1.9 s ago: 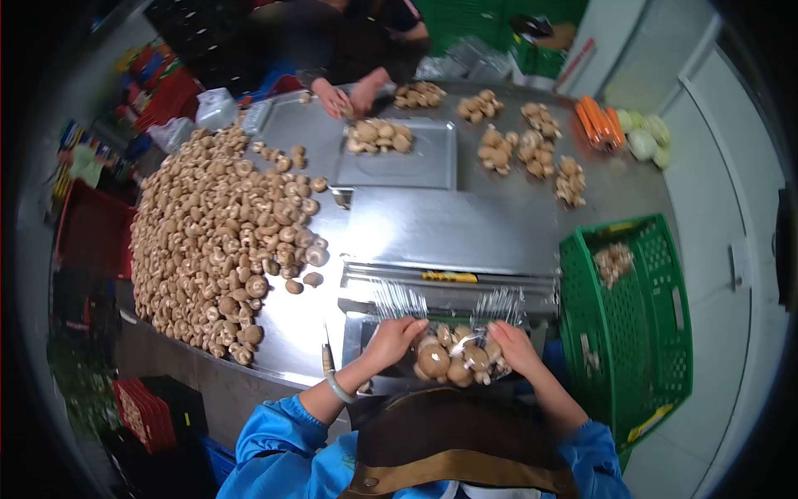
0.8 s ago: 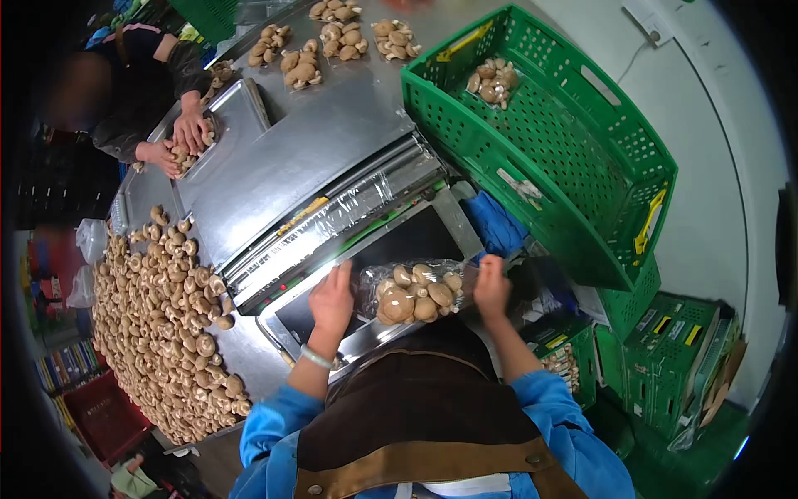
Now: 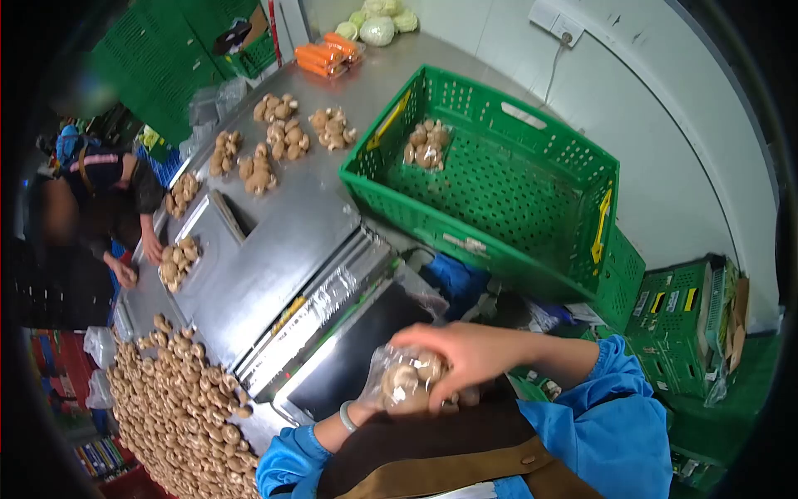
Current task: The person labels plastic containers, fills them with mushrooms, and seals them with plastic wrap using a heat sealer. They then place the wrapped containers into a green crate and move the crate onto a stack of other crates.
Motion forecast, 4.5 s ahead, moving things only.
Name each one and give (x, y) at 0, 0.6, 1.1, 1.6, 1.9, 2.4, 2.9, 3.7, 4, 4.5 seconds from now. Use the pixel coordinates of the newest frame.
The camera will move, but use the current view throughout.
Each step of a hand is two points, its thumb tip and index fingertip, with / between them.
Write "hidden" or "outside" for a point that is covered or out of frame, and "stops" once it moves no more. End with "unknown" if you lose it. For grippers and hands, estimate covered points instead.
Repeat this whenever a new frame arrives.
clear tray of mushrooms: (418, 380) (476, 164) (460, 151) stops
clear tray of mushrooms: (178, 263) (178, 263) (178, 263) (178, 263) (182, 255) (259, 279) (264, 279) (281, 303) (276, 319) (354, 363)
clear plastic wrap: (314, 309) (314, 309) (314, 309) (314, 309) (314, 309) (314, 309) (310, 322) (285, 297) (282, 313) (315, 319)
left hand: (433, 344)/(437, 328) (429, 160)/(446, 147) (391, 141)/(398, 116) (154, 272)/(159, 277) (166, 264)/(165, 266) (237, 294)/(225, 291) (262, 365)/(259, 372) (239, 297)/(246, 300) (236, 323)/(246, 330) (311, 369)/(311, 374)
right hand: (436, 394)/(401, 334) (487, 146)/(498, 148) (474, 136)/(481, 128) (195, 237)/(196, 220) (192, 248)/(189, 227) (279, 270)/(268, 240) (341, 281)/(354, 271) (273, 262)/(280, 258) (273, 280)/(290, 281) (354, 325)/(371, 326)

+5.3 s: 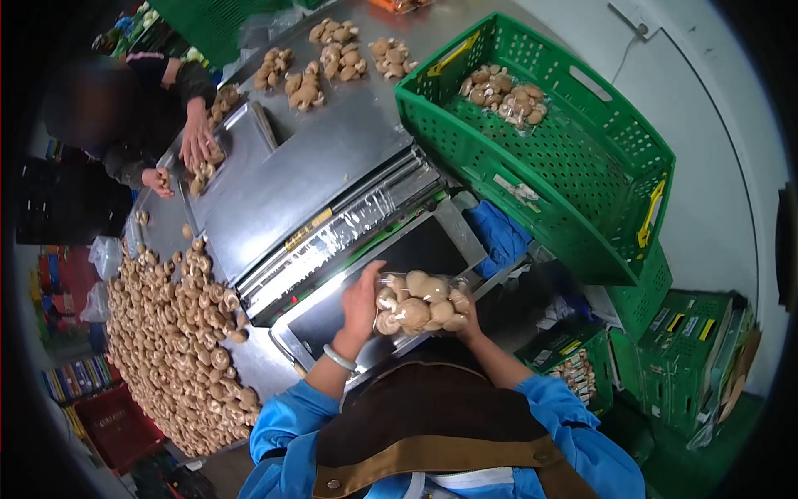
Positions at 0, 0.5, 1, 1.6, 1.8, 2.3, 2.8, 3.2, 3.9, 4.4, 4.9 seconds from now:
clear tray of mushrooms: (421, 303) (453, 373) (480, 109) (470, 109) (466, 109) (459, 108) stops
clear tray of mushrooms: (203, 168) (203, 168) (203, 168) (203, 168) (211, 160) (258, 179) (277, 190) (277, 190) (299, 222) (344, 291) (369, 299)
clear plastic wrap: (337, 237) (337, 237) (337, 237) (337, 237) (337, 237) (337, 237) (337, 237) (313, 235) (326, 228) (344, 255) (350, 240)
left hand: (382, 285)/(381, 268) (481, 380)/(500, 342) (308, 178)/(310, 173) (178, 180)/(180, 187) (189, 170)/(189, 176) (234, 189)/(225, 190) (234, 276)/(225, 277) (225, 274)/(231, 285) (262, 220)/(269, 223) (292, 291)/(302, 308) (311, 316)/(305, 320)
right hand: (444, 300)/(447, 288) (473, 366)/(450, 315) (501, 96)/(490, 101) (320, 63)/(322, 62) (218, 133)/(227, 123) (277, 162)/(281, 140) (374, 174)/(384, 159) (376, 169)/(388, 180) (310, 182)/(319, 181) (351, 238)/(377, 250) (419, 261)/(422, 253)

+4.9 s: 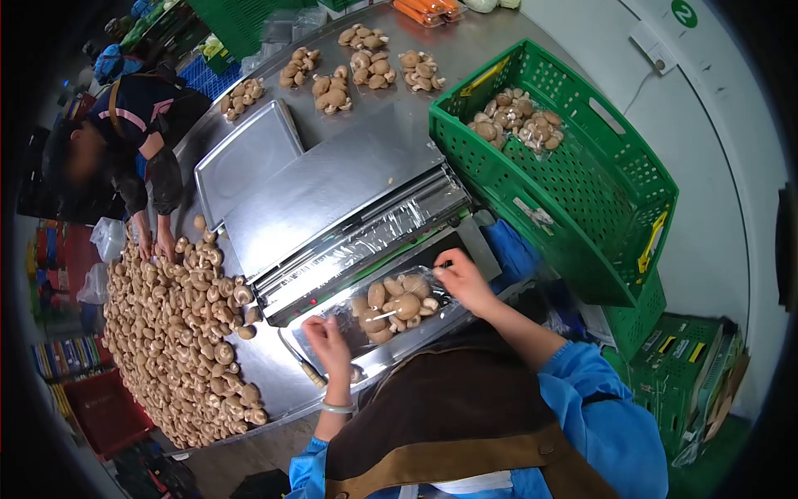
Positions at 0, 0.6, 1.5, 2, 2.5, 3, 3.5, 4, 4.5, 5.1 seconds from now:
clear tray of mushrooms: (393, 306) (466, 334) (545, 168) (511, 155) stops
clear tray of mushrooms: (332, 91) (332, 91) (332, 91) (332, 91) (331, 99) (315, 96) (320, 196) (320, 195) (320, 195) (335, 249)
clear plastic wrap: (368, 241) (368, 241) (368, 241) (368, 241) (368, 241) (368, 241) (368, 241) (358, 257) (320, 190) (334, 239)
left hand: (331, 319)/(324, 322) (441, 305)/(443, 286) (387, 175)/(390, 173) (313, 118)/(315, 123) (325, 104)/(328, 120) (289, 104)/(278, 121) (280, 216)/(266, 210) (288, 278)/(289, 288) (258, 186)/(264, 190) (269, 246)/(282, 261)
right hand: (442, 273)/(446, 266) (471, 336)/(454, 324) (561, 146)/(547, 155) (504, 90)/(510, 89) (320, 78)/(327, 76) (333, 66)/(341, 69) (367, 178)/(364, 163) (405, 207)/(418, 211) (337, 136)/(342, 136) (352, 186)/(370, 199)

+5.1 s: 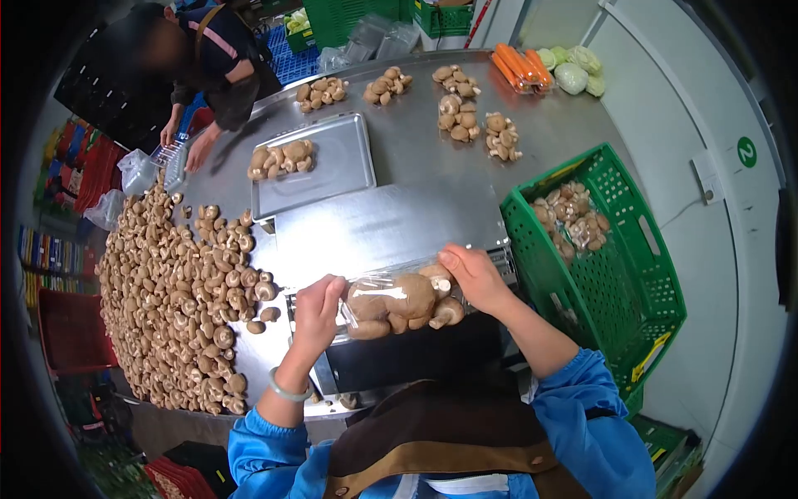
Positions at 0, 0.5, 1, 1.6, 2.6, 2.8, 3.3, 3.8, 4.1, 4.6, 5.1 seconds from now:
clear tray of mushrooms: (399, 302) (418, 354) (457, 372) (458, 451) (601, 268) stops
clear tray of mushrooms: (281, 160) (281, 160) (281, 160) (281, 160) (281, 160) (281, 160) (305, 160) (377, 215) (391, 239) stops
clear plastic wrap: (397, 289) (405, 298) (405, 298) (405, 298) (405, 298) (405, 298) (405, 298) (405, 298) (405, 298) (404, 300) (390, 216)
left hand: (340, 281)/(344, 297) (372, 346)/(365, 347) (382, 351)/(384, 344) (491, 439)/(500, 419) (310, 207)/(309, 204) (240, 175)/(241, 175) (274, 150)/(270, 150) (343, 217)/(333, 207) (361, 246)/(347, 229) (343, 302)/(337, 309) (336, 200)/(338, 208)
right hand: (440, 256)/(448, 269) (458, 329)/(463, 328) (523, 363)/(528, 361) (459, 432)/(447, 427) (617, 259)/(623, 266) (595, 184)/(600, 173) (313, 148)/(327, 138) (399, 202)/(406, 180) (422, 234)/(434, 206) (464, 278)/(473, 281) (434, 180)/(438, 183)

